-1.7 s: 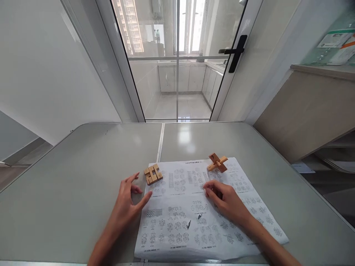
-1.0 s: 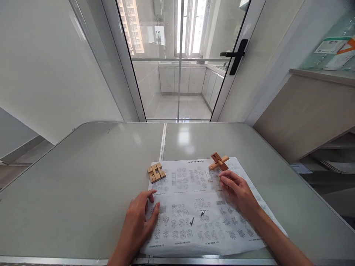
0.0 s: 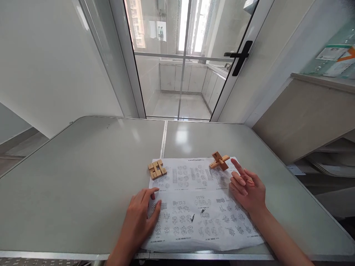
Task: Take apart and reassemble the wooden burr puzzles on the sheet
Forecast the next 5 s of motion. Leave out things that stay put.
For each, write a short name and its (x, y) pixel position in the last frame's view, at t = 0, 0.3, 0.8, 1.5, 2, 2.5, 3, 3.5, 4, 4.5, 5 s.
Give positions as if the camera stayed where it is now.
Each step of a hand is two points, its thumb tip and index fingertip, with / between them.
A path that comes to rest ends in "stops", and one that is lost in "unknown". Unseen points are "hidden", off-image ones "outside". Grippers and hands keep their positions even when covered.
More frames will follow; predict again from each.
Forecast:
flat brown notched wooden slat: (220, 161) (220, 161) (220, 161) (220, 161) (218, 158) (218, 163) (222, 166) (212, 184) (209, 179) stops
flat brown wooden slat with oval slot: (220, 164) (220, 164) (220, 164) (220, 164) (220, 161) (220, 166) (221, 168) (204, 183) (199, 182) stops
flat brown notched wooden slat: (220, 162) (220, 162) (220, 162) (220, 162) (219, 162) (220, 165) (221, 166) (209, 187) (203, 186) (203, 187) (205, 191)
left hand: (159, 201)/(159, 193) (159, 202)/(159, 193) (159, 202)/(160, 194) (159, 202)/(160, 195) (159, 202)/(160, 195) (159, 201)/(160, 195) (159, 202)/(160, 196) (213, 218)/(206, 172) (214, 205)/(212, 167) (213, 206)/(210, 170) (212, 208)/(211, 172)
right hand: (242, 169)/(231, 162) (242, 170)/(233, 160) (237, 169)/(225, 160) (232, 171)/(224, 156) (232, 170)/(222, 159) (234, 170)/(227, 169) (235, 171)/(232, 175) (224, 186)/(230, 198) (217, 180)/(211, 181) stops

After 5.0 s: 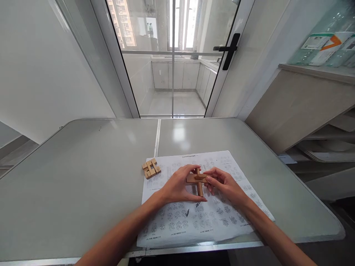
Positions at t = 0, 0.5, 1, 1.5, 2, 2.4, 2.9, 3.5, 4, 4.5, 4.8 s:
flat brown notched wooden slat: (201, 177) (201, 175) (205, 165) (203, 171) (197, 169) stops
flat brown wooden slat with oval slot: (192, 179) (193, 180) (195, 172) (195, 171) (200, 173) (203, 176) (205, 178) (210, 170) (211, 167) (215, 164) (211, 166)
flat brown notched wooden slat: (200, 187) (200, 189) (197, 182) (193, 173) (199, 175) (202, 179) (204, 182) (202, 177) (204, 181) (199, 180) (199, 182)
left hand: (205, 203)/(203, 168) (206, 204)/(201, 167) (205, 195)/(196, 164) (194, 171)/(197, 162) (204, 181)/(199, 165) (209, 188)/(201, 168) (209, 193)/(201, 170) (206, 183)/(201, 166) (196, 178)/(198, 177) (194, 174)/(196, 175) (193, 174)/(193, 175)
right hand: (207, 177)/(204, 177) (214, 174)/(211, 174) (215, 166)/(215, 165) (209, 171)/(207, 169) (203, 187)/(204, 166) (203, 186)/(200, 168) (204, 183)/(200, 167) (207, 178)/(205, 166) (208, 176)/(209, 163) (215, 167)/(216, 168) (211, 169)/(212, 171)

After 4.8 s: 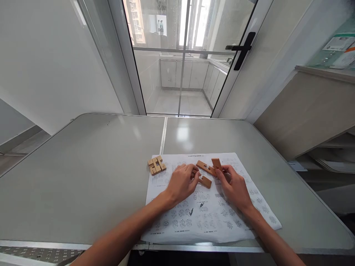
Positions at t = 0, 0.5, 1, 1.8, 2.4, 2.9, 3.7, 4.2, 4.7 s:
flat brown notched wooden slat: (207, 168) (204, 175) (204, 176) (204, 176) (203, 181) (203, 183) (177, 161) (170, 158) (168, 156)
flat brown wooden slat with oval slot: (217, 166) (215, 166) (212, 169) (210, 169) (206, 175) (208, 181) (186, 158) (185, 156) (182, 154)
flat brown notched wooden slat: (204, 181) (201, 183) (201, 183) (201, 183) (198, 188) (198, 188) (170, 168) (166, 165) (166, 164)
left hand: (199, 173)/(198, 174) (194, 172)/(193, 171) (194, 172)/(192, 172) (194, 172)/(194, 167) (199, 175)/(201, 168) (208, 190)/(207, 178) (200, 180)/(202, 173) (194, 172)/(195, 170) (193, 169)/(194, 167)
right hand: (218, 169)/(218, 171) (216, 170)/(217, 169) (217, 170)/(216, 172) (215, 171)/(213, 170) (212, 175)/(208, 175) (211, 178)/(208, 175) (210, 180)/(205, 176) stops

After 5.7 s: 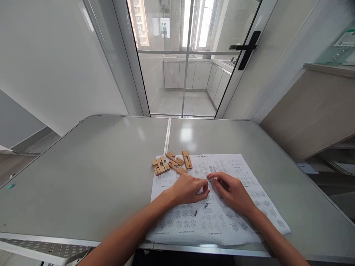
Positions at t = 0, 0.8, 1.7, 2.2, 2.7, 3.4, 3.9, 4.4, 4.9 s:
light notched wooden block marked 1: (156, 168) (156, 168) (156, 168) (157, 166) (162, 178) (186, 198) (180, 198) (191, 204) (195, 207)
light notched wooden block marked 2: (161, 166) (161, 166) (161, 166) (162, 164) (167, 175) (192, 197) (193, 197) hidden hidden
light notched wooden block marked 3: (165, 164) (165, 164) (165, 164) (167, 162) (172, 172) (198, 196) (206, 194) (195, 205) (198, 204)
left hand: (207, 191)/(202, 192) (206, 191)/(202, 192) (195, 174)/(191, 177) (170, 172)/(162, 154) (174, 183)/(169, 164) (195, 217)/(190, 187) (188, 214)/(184, 187) (197, 218)/(194, 192) (205, 227)/(200, 197)
right hand: (214, 181)/(209, 180) (214, 180)/(210, 182) (215, 180)/(210, 182) (215, 180)/(211, 182) (216, 180)/(211, 181) (198, 205)/(201, 205) (208, 202)/(207, 201) (204, 214)/(197, 206) (206, 206)/(201, 204)

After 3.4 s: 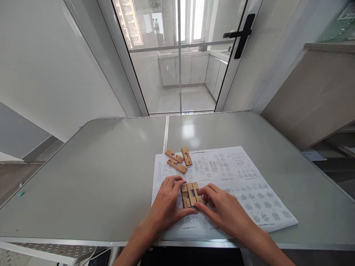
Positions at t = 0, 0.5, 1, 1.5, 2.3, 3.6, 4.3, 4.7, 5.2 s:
light notched wooden block marked 1: (185, 196) (179, 196) (189, 202) (192, 204) (178, 197) (188, 206) (190, 206) (195, 208) (195, 208)
light notched wooden block marked 2: (191, 194) (192, 194) hidden hidden (194, 194) (195, 208) (197, 205) (204, 210) (201, 206)
light notched wooden block marked 3: (197, 193) (205, 190) (192, 202) (196, 201) (180, 190) (188, 197) (190, 197) (195, 199) (193, 199)
left hand: (196, 213)/(189, 184) (188, 211)/(182, 184) (196, 215)/(191, 190) (204, 223)/(197, 195) (188, 208)/(178, 184) (201, 223)/(186, 188) (206, 224)/(190, 190) (211, 226)/(194, 192) (211, 228)/(195, 192)
right hand: (198, 202)/(201, 201) (206, 198)/(206, 198) (201, 210)/(195, 203) (203, 202)/(199, 200) (194, 198)/(195, 197) (203, 207)/(195, 202) (204, 203)/(196, 201) (209, 201)/(203, 198) (210, 201)/(199, 197)

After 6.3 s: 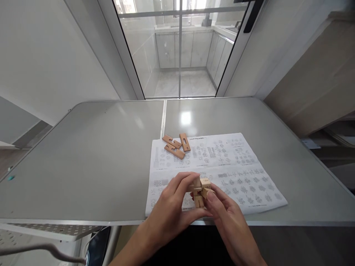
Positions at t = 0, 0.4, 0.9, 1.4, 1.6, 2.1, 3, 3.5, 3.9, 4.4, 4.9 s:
flat brown notched wooden slat: (171, 142) (171, 142) (171, 142) (171, 142) (171, 142) (171, 142) (171, 142) (171, 142) (171, 142) (175, 138) (193, 170)
flat brown wooden slat with oval slot: (185, 143) (185, 143) (185, 143) (185, 143) (185, 143) (185, 143) (185, 143) (185, 143) (185, 143) (190, 142) (202, 165)
flat brown notched wooden slat: (175, 151) (175, 151) (175, 151) (175, 151) (175, 151) (175, 151) (175, 151) (175, 151) (175, 151) (183, 155) (186, 176)
light notched wooden block marked 1: (197, 194) (191, 195) (194, 196) (196, 198) (198, 200) (198, 207) (241, 142) stops
light notched wooden block marked 2: (206, 194) (200, 198) (203, 194) (198, 193) (200, 194) (205, 208) (242, 145) stops
light notched wooden block marked 3: (204, 183) (200, 190) (195, 188) (201, 189) (203, 190) (199, 200) (243, 141) stops
left hand: (207, 207)/(202, 177) (190, 180)/(198, 180) (207, 218)/(203, 181) (208, 221)/(202, 179) (210, 226)/(203, 179) (207, 223)/(210, 187) (186, 189)/(189, 177) (185, 188)/(190, 177) (191, 177)/(177, 151) (197, 157)/(193, 139) (198, 188)/(197, 154)
right hand: (206, 192)/(198, 181) (199, 198)/(194, 182) (205, 191)/(192, 185) (208, 194)/(197, 187) (208, 196)/(201, 187) (207, 192)/(205, 211) (244, 148)/(241, 141) (217, 172)/(214, 173) (213, 182)/(207, 184) (213, 181)/(208, 184) (207, 176)/(208, 171)

